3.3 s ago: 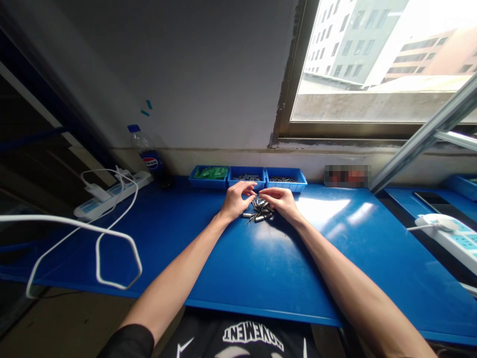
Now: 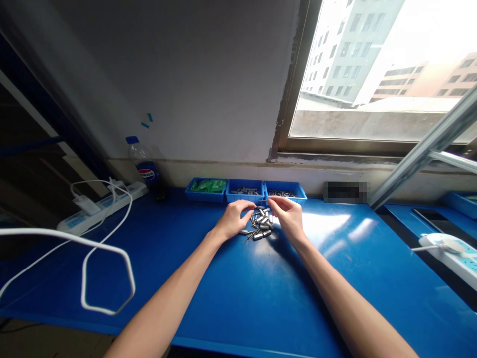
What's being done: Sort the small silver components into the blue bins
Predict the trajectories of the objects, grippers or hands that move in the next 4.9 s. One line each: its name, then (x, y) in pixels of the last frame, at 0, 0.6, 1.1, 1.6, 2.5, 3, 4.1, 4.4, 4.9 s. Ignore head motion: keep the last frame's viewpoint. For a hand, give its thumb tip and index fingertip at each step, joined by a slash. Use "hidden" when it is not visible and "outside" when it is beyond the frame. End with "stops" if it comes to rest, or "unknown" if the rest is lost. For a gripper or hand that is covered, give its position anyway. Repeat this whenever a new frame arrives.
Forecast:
left hand: (254, 212)/(258, 208) (250, 218)/(255, 218) (247, 215)/(256, 209) (253, 210)/(255, 199) (244, 215)/(246, 217) (253, 213)/(251, 209) (248, 216)/(251, 215) (248, 213)/(249, 216) (252, 214)/(251, 212)
right hand: (270, 200)/(268, 200) (278, 199)/(276, 196) (276, 201)/(272, 199) (257, 211)/(255, 209) (275, 200)/(274, 196) (257, 212)/(256, 209) (274, 203)/(273, 196) (272, 205)/(269, 201) (266, 209)/(262, 208)

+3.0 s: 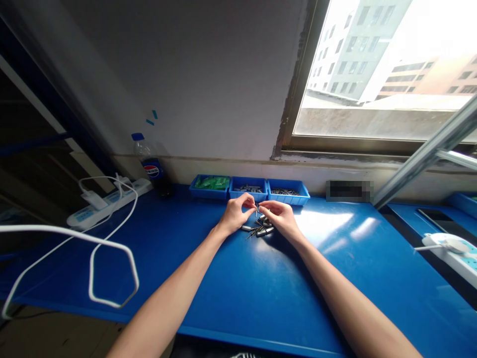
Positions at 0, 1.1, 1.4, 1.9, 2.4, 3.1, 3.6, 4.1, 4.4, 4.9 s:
left hand: (256, 210)/(254, 206) (250, 213)/(253, 212) (251, 210)/(252, 213) (254, 211)/(254, 209) (256, 208)/(253, 195) (253, 207)/(259, 206) (250, 209)/(256, 211) (251, 205)/(256, 205) (253, 209)/(260, 205) (256, 209)/(256, 201)
right hand: (261, 209)/(259, 206) (277, 201)/(276, 194) (275, 202)/(272, 198) (268, 206)/(265, 205) (264, 207)/(262, 203) (275, 203)/(269, 205) (280, 203)/(276, 188) (279, 203)/(272, 195) (278, 202)/(271, 198) (261, 209)/(260, 206)

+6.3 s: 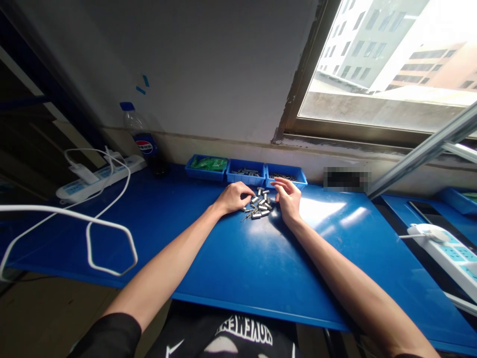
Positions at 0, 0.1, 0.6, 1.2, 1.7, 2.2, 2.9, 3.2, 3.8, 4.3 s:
silver cylindrical connector: (241, 208) (241, 208) (241, 208) (241, 208) (240, 205) (252, 185) (257, 187) hidden hidden hidden
thin metal pin: hidden (253, 192) (255, 190) (271, 180) hidden hidden hidden hidden hidden hidden
left hand: (250, 197)/(255, 196) (251, 196)/(255, 193) (253, 192)/(254, 183) (254, 194)/(254, 192) (242, 208)/(245, 205) (254, 190)/(249, 180) (251, 190)/(252, 186) (255, 201)/(259, 202) (250, 184)/(248, 177) (254, 186)/(254, 187)
right hand: (277, 186)/(275, 180) (276, 186)/(274, 180) (267, 189)/(265, 185) (272, 184)/(273, 178) (272, 188)/(271, 180) (261, 192)/(259, 185) (260, 187)/(260, 177) (266, 189)/(266, 175) (257, 194)/(256, 186) (257, 194)/(255, 190)

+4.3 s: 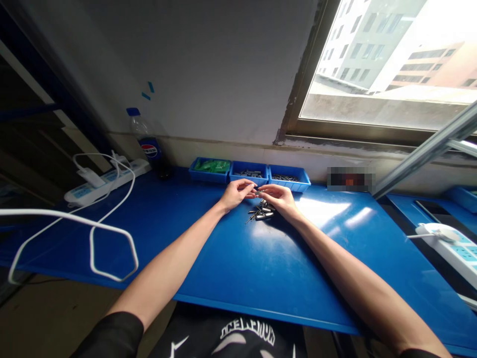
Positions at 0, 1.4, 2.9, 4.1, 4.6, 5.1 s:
thin metal pin: hidden hidden hidden (259, 194) (274, 177) hidden
left hand: (257, 187)/(257, 188) (259, 194)/(256, 189) (247, 204)/(246, 205) (260, 197)/(253, 192) (257, 203)/(259, 203) (257, 205)/(257, 205)
right hand: (261, 195)/(259, 191) (273, 187)/(270, 184) (267, 191)/(266, 176) (262, 193)/(260, 190) (278, 180)/(278, 176) (277, 184)/(277, 178)

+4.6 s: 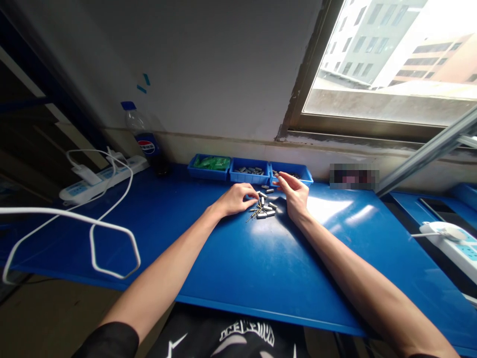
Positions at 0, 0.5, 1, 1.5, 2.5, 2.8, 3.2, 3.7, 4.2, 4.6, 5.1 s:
thin metal pin: hidden hidden hidden hidden hidden hidden hidden hidden (255, 201) (260, 186) (260, 190)
left hand: (258, 201)/(260, 201) (258, 203)/(257, 203) (258, 189)/(256, 184) (263, 195)/(256, 189) (255, 198)/(252, 199) (260, 191)/(255, 185) (262, 193)/(259, 188) (257, 216)/(255, 211) (256, 200)/(253, 201) (259, 188)/(257, 187) (262, 194)/(257, 187)
right hand: (279, 178)/(279, 174) (279, 181)/(278, 176) (268, 187)/(266, 182) (264, 193)/(261, 191) (272, 183)/(271, 181) (268, 189)/(265, 183) (265, 192)/(263, 189) (280, 179)/(281, 171) (278, 181)/(277, 177) (270, 186)/(268, 182) (263, 194)/(261, 191)

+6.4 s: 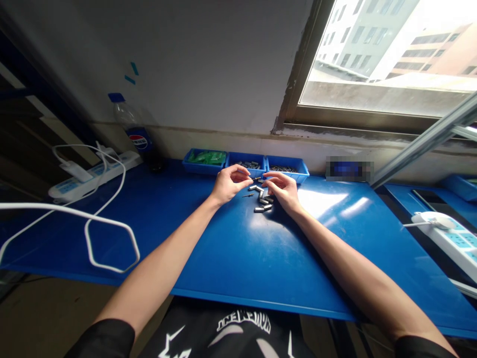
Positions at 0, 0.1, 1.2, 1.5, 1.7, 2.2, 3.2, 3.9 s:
thin metal pin: (250, 196) (250, 196) hidden hidden hidden hidden (256, 186) (256, 182)
left hand: (256, 183)/(249, 177) (256, 183)/(249, 177) (251, 193)/(254, 193) (251, 192)/(255, 192) (250, 191)/(254, 195) (250, 198)/(251, 199) (256, 186)/(253, 185) (256, 183)/(252, 182)
right hand: (265, 183)/(263, 177) (263, 184)/(261, 178) (272, 177)/(272, 169) (272, 176)/(272, 170) (272, 177)/(271, 171) (273, 178)/(271, 171) (272, 178)/(269, 173) (269, 178)/(268, 175)

